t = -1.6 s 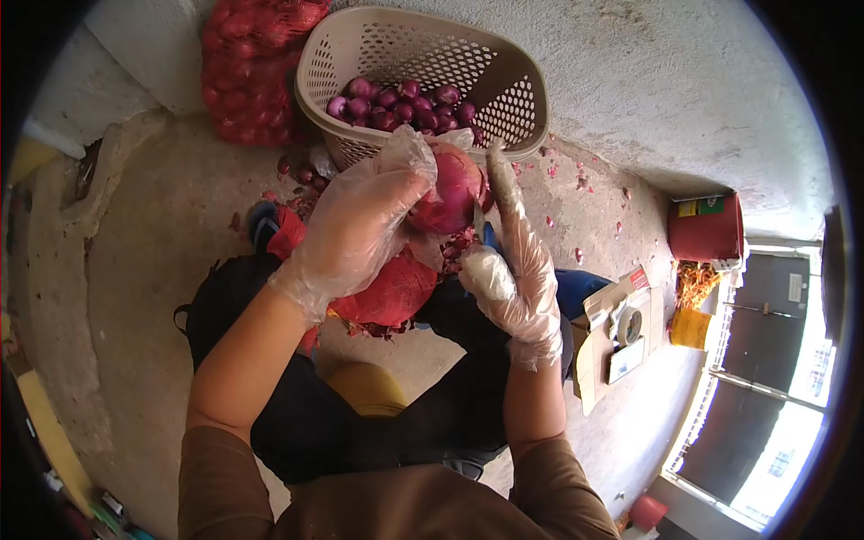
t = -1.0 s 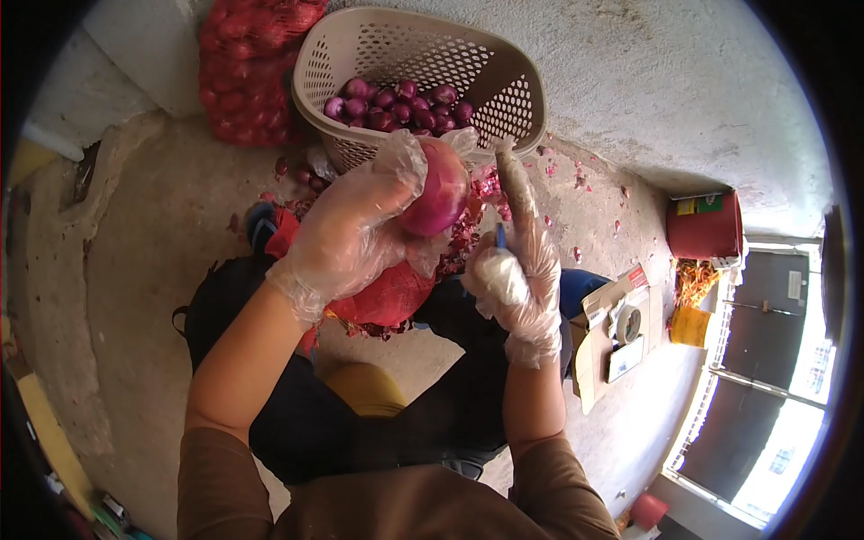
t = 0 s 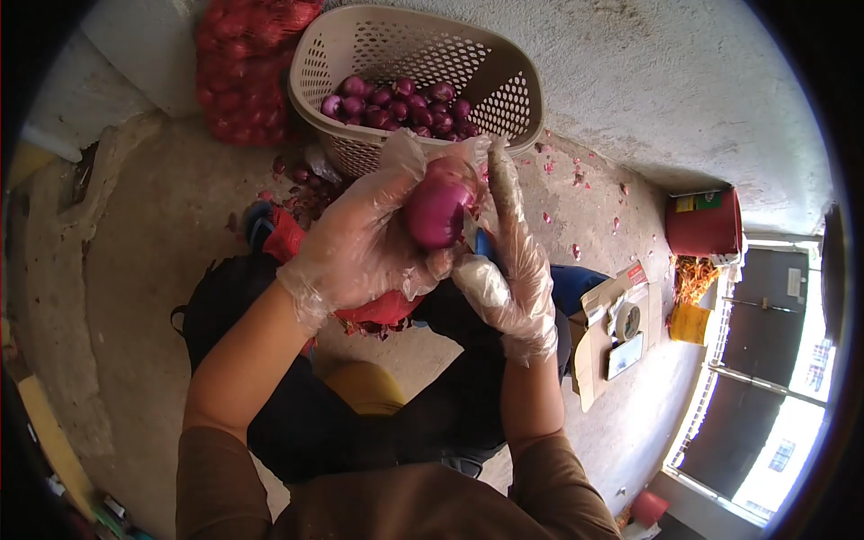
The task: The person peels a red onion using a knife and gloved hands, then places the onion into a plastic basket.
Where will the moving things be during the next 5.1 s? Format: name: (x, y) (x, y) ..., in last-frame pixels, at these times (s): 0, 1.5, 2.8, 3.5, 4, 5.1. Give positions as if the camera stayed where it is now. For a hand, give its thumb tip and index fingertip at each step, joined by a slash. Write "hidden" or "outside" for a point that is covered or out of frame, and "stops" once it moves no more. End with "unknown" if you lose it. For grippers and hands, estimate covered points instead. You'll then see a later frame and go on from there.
large red onion: (440, 204) (441, 191) (436, 188) (431, 187) (432, 191) (443, 196)
blue-handled knife: (478, 236) (489, 218) (494, 229) (478, 215) (482, 213) (502, 214)
left hand: (399, 160)/(456, 154) (452, 218)/(451, 139) (468, 232)/(471, 135) (453, 217)/(464, 143) (451, 217)/(463, 148) (461, 225)/(476, 163)
right hand: (450, 263)/(492, 157) (469, 245)/(484, 166) (474, 255)/(499, 162) (462, 239)/(487, 154) (462, 235)/(477, 160) (486, 226)/(485, 170)

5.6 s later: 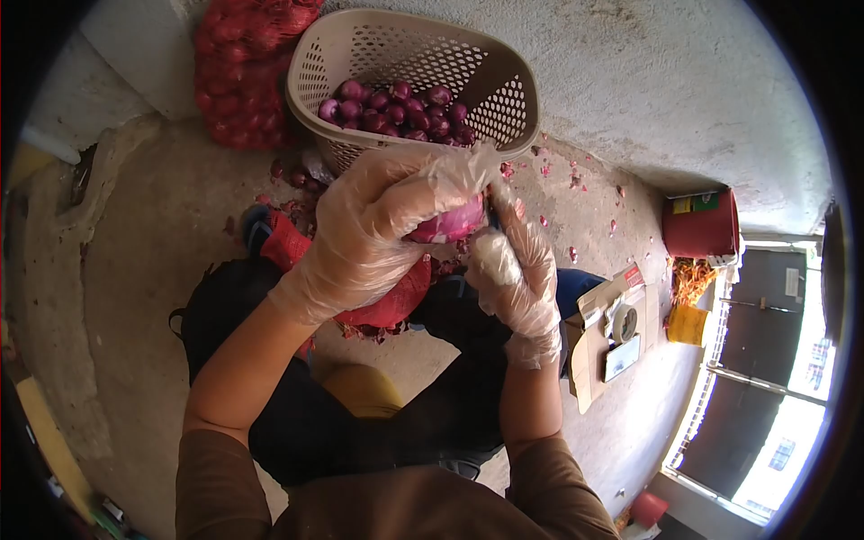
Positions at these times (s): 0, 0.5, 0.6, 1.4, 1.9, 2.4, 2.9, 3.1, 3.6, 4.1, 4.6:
large red onion: (445, 211) (431, 189) (430, 189) (433, 222) (433, 218) (443, 220) (428, 198) (424, 197) (422, 199) (424, 196) (426, 207)
blue-handled knife: (491, 216) (480, 237) (484, 239) (473, 239) (471, 215) (487, 207) (490, 229) (470, 235) (464, 223) (480, 233) (463, 225)
left hand: (446, 224)/(465, 194) (415, 217)/(438, 146) (412, 217)/(440, 149) (388, 191)/(455, 180) (415, 204)/(448, 178) (412, 228)/(465, 178) (409, 217)/(438, 151) (430, 232)/(433, 148) (439, 240)/(431, 141) (388, 186)/(432, 156) (381, 179)/(447, 174)
right hand: (477, 229)/(481, 169) (458, 263)/(479, 177) (459, 267)/(479, 183) (447, 269)/(476, 184) (457, 234)/(473, 162) (471, 223)/(487, 158) (470, 237)/(497, 156) (450, 246)/(481, 160) (446, 238)/(471, 161) (454, 243)/(495, 157) (445, 253)/(473, 177)

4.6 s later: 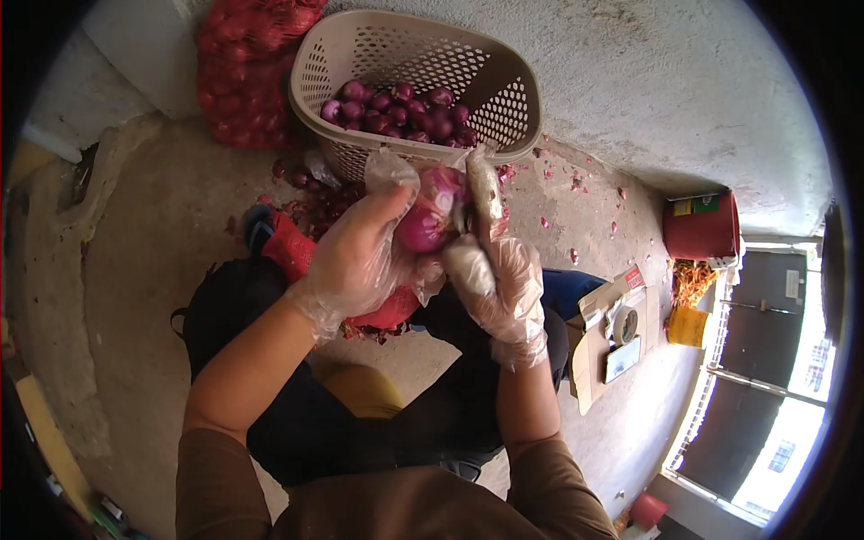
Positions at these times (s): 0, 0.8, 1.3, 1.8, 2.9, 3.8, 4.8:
blue-handled knife: (467, 227) (474, 231) (472, 216) (504, 205) (499, 213) (473, 246) (476, 254)
left hand: (386, 181)/(451, 177) (396, 192)/(441, 167) (408, 209)/(446, 159) (383, 194)/(437, 156) (407, 202)/(452, 178) (414, 197)/(435, 179) (413, 168)/(437, 163)
right hand: (448, 254)/(477, 179) (458, 259)/(459, 211) (461, 242)/(454, 242) (506, 211)/(523, 151) (484, 230)/(499, 161) (457, 276)/(472, 189) (468, 285)/(486, 187)

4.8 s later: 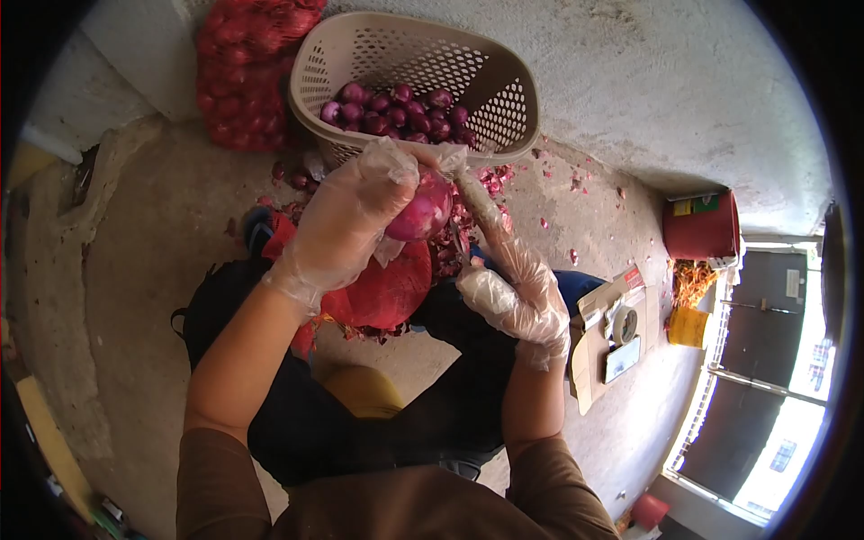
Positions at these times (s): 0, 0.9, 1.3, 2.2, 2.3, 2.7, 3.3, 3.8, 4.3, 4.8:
large red onion: (417, 204) (434, 188) (427, 180) (433, 182) (432, 185) (412, 159) (412, 130) (444, 110) stops
blue-handled knife: (473, 254) (479, 215) (497, 208) (489, 219) (495, 207) (487, 218) (462, 239) (451, 235) (427, 240) (419, 247)
left hand: (409, 168)/(433, 164) (455, 225)/(436, 160) (458, 228)/(425, 137) (452, 217)/(436, 126) (440, 219)/(428, 125) (392, 164)/(408, 113) (423, 110)/(416, 110) (313, 166)/(311, 171) (348, 265)/(333, 266) (358, 260)/(348, 269)
right hand: (464, 285)/(482, 187) (460, 232)/(488, 156) (465, 227)/(504, 153) (474, 236)/(480, 166) (480, 229)/(487, 163) (466, 231)/(494, 169) (457, 251)/(462, 225) (447, 248)/(450, 222) (423, 251)/(427, 221) (416, 258)/(418, 219)

